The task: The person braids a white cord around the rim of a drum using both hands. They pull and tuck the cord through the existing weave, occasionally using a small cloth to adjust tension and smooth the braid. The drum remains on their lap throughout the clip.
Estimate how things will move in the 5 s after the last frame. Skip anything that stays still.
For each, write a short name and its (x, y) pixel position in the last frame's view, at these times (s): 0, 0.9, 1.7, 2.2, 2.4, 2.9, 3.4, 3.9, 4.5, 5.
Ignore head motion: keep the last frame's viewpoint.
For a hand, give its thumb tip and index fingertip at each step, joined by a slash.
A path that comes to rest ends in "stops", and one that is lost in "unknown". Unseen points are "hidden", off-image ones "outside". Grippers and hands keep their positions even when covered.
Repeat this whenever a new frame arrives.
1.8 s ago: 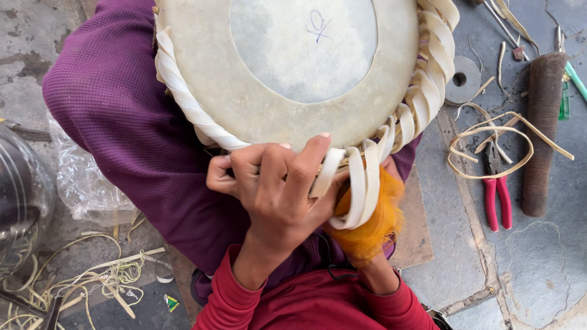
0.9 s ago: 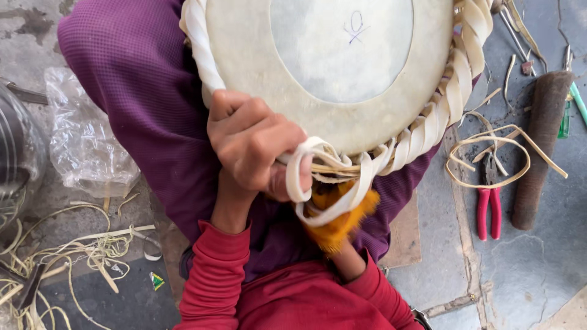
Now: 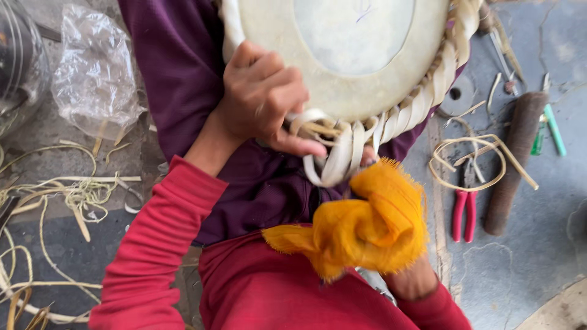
drum with cream skin head: (349, 35) (330, 13) outside (339, 0) outside (340, 13) outside (343, 7) outside (328, 27)
flat white cord: (335, 151) (335, 147) (358, 139) (345, 142) (338, 145) (351, 138) (343, 148) (353, 144) (359, 149) (355, 161)
yellow cloth with dark patterned edge: (362, 227) (322, 201) (387, 190) (310, 195) (340, 202) (389, 191) (324, 202) (360, 166) (395, 185) (365, 205)
left hand: (324, 154)/(299, 96) (311, 146)/(303, 116) (335, 151)/(323, 134) (298, 109)/(308, 90) (300, 88)/(317, 88) (296, 112)/(297, 106) (297, 107)/(288, 105) (308, 107)/(309, 102) (318, 122)/(307, 101) (320, 173)/(322, 161)
right hand: (344, 210)/(361, 182) (340, 166)/(355, 150) (401, 153)/(412, 141) (367, 154)/(357, 153) (386, 150)/(375, 145) (435, 161)/(430, 147) (335, 166)/(353, 168) (408, 137)/(391, 168) (455, 183)/(427, 182) (365, 240)/(378, 225)

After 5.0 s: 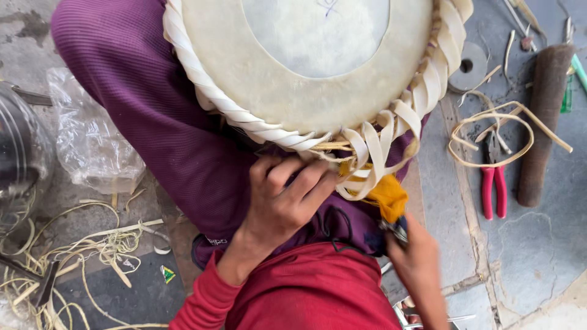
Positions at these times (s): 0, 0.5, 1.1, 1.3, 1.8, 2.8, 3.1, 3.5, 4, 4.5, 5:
drum with cream skin head: (312, 37) (315, 16) outside (311, 7) (337, 36) (362, 64) (344, 21) (332, 18) (333, 20) (332, 24) (328, 30)
flat white cord: (367, 160) (342, 175) (344, 166) (332, 153) (353, 173) (388, 161) (391, 142) (379, 163) (366, 176) (381, 173) (364, 183)
yellow cloth with dark patterned edge: (385, 197) (324, 173) (290, 168) (290, 176) (327, 193) (368, 192) (362, 170) (355, 190) (345, 203) (350, 203) (344, 211)
left hand: (333, 190)/(333, 180) (360, 250)/(319, 224) (189, 91)/(213, 87) (225, 75)/(244, 84) (250, 121)/(262, 124) (311, 135)/(289, 129) (286, 128)/(283, 112) (252, 138)/(262, 116) (264, 128)/(269, 118) (262, 130)/(274, 110) (258, 101)/(265, 90)
right hand: (391, 233)/(403, 215) (311, 227)/(317, 209) (281, 191)/(285, 179) (277, 183)/(283, 175) (331, 197)/(330, 179) (407, 185)/(377, 163) (400, 176)/(372, 158) (377, 197)/(356, 178) (374, 213)/(356, 189) (380, 228)/(349, 203) (370, 222)/(351, 199)

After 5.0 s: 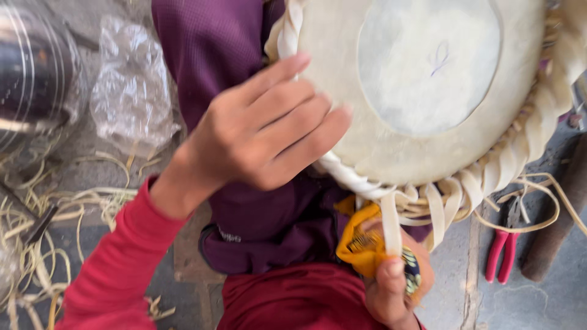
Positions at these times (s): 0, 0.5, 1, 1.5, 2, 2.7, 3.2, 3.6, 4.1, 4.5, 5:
drum with cream skin head: (427, 66) (433, 64) (433, 67) (436, 68) (435, 71) (436, 69) (460, 97) (465, 138) (433, 88) (409, 68) (402, 62)
flat white cord: (394, 218) (399, 210) (391, 212) (390, 213) (382, 215) (405, 214) (416, 239) (439, 244) (421, 224) (401, 217) (431, 174)
yellow cloth with dark patterned edge: (367, 240) (369, 234) (366, 235) (362, 232) (359, 233) (381, 237) (394, 264) (415, 274) (396, 237) (384, 242) (371, 254)
left hand: (326, 113)/(339, 106) (315, 150)/(325, 126) (336, 149)/(348, 127) (317, 151)/(338, 131) (320, 162)/(334, 140) (341, 155)/(351, 146) (358, 170)/(373, 183) (383, 193)/(395, 198) (348, 158)/(355, 148) (397, 235)/(403, 214) (461, 208)/(483, 192)
right hand: (394, 260)/(375, 230) (398, 252)/(378, 223) (387, 251)/(372, 223) (385, 251)/(369, 223) (375, 250)/(365, 224) (408, 253)/(389, 223) (430, 287)/(412, 256) (467, 290)/(430, 265) (432, 296)/(437, 285) (382, 208)/(385, 199) (391, 254)/(397, 252)

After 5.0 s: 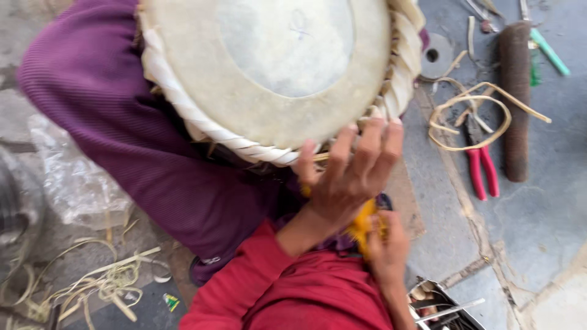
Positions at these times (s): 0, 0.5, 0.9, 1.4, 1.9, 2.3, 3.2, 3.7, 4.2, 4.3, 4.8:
drum with cream skin head: (280, 46) (280, 54) (277, 57) (272, 57) (273, 52) (272, 52) (277, 56) (258, 72) (263, 63) (265, 63) (262, 85)
flat white cord: (371, 128) (353, 147) (360, 141) (353, 141) (359, 134) (362, 133) (326, 183) (323, 178) (310, 197) (303, 196) (339, 175)
yellow cloth with dark patterned edge: (363, 223) (383, 167) (373, 176) (371, 171) (375, 174) (372, 175) (349, 224) (374, 231) (349, 206) (344, 209) (429, 231)
left hand: (392, 147)/(399, 125) (345, 154)/(339, 137) (333, 154)/(340, 142) (332, 158)/(329, 144) (332, 155)/(334, 146) (333, 157)/(337, 146) (256, 192)/(275, 144) (253, 178)/(259, 154) (277, 242)/(263, 229) (269, 237)/(254, 227) (283, 193)/(258, 171)
right hand: (380, 215)/(385, 211) (389, 153)/(401, 143) (360, 162)/(372, 149) (361, 146)/(361, 149) (362, 149)/(364, 153) (362, 157)/(346, 155) (336, 213)/(344, 188) (378, 200)/(382, 178) (355, 182)/(359, 180) (355, 180)/(358, 180) (444, 159)/(427, 169)

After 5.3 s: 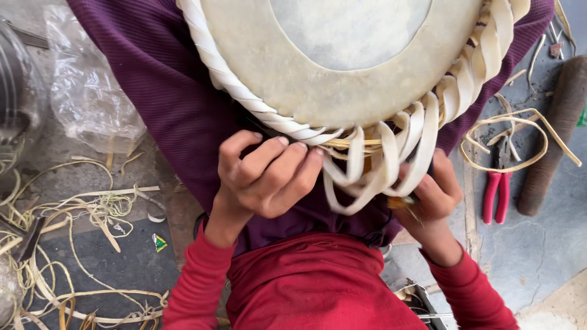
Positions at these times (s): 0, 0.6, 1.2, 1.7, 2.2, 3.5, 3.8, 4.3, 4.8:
drum with cream skin head: (349, 32) (345, 34) (349, 24) (341, 1) (351, 22) outside outside outside outside
flat white cord: (378, 170) (378, 167) (368, 166) (380, 156) (390, 161) (382, 155) (389, 144) (400, 140) (375, 132)
yellow cloth with dark patterned edge: (396, 197) (394, 206) (411, 201) (412, 208) (375, 207) (429, 221) (408, 218) (382, 199) (419, 207)
left hand: (304, 152)/(315, 156) (335, 148)/(327, 145) (338, 149)/(332, 140) (319, 137)/(324, 127) (338, 140)/(332, 134) (331, 141)/(308, 122) (343, 129)/(314, 97) (375, 188)/(364, 155) (345, 165)/(339, 137)
right hand: (391, 172)/(407, 169) (372, 181)/(393, 184) (426, 173)/(431, 179) (458, 156)/(456, 133) (390, 172)/(412, 156) (473, 136)/(463, 179) (474, 168)/(451, 201) (422, 191)/(442, 181) (416, 214)/(448, 210)

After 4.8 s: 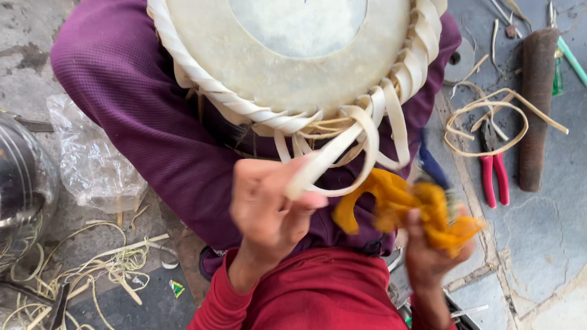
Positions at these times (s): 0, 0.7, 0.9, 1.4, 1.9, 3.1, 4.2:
drum with cream skin head: (297, 32) (297, 32) (297, 32) (297, 32) (297, 32) (294, 27) (365, 93)
flat white cord: (338, 151) (322, 161) (315, 161) (301, 177) (291, 167) (233, 135) (345, 203)
yellow cloth with dark patterned edge: (413, 206) (418, 202) (387, 220) (315, 199) (276, 259) (203, 212) (345, 249)
left hand: (319, 185)/(306, 162) (306, 228)/(293, 172) (283, 192)/(305, 177) (283, 221)/(245, 226) (275, 228)/(214, 188) (130, 31)/(204, 10) (288, 193)/(323, 144)
right hand: (412, 213)/(441, 204) (434, 202)/(456, 188) (376, 215)/(409, 197) (318, 203)/(318, 164) (324, 306)/(315, 266) (211, 196)/(206, 174) (358, 228)/(345, 248)

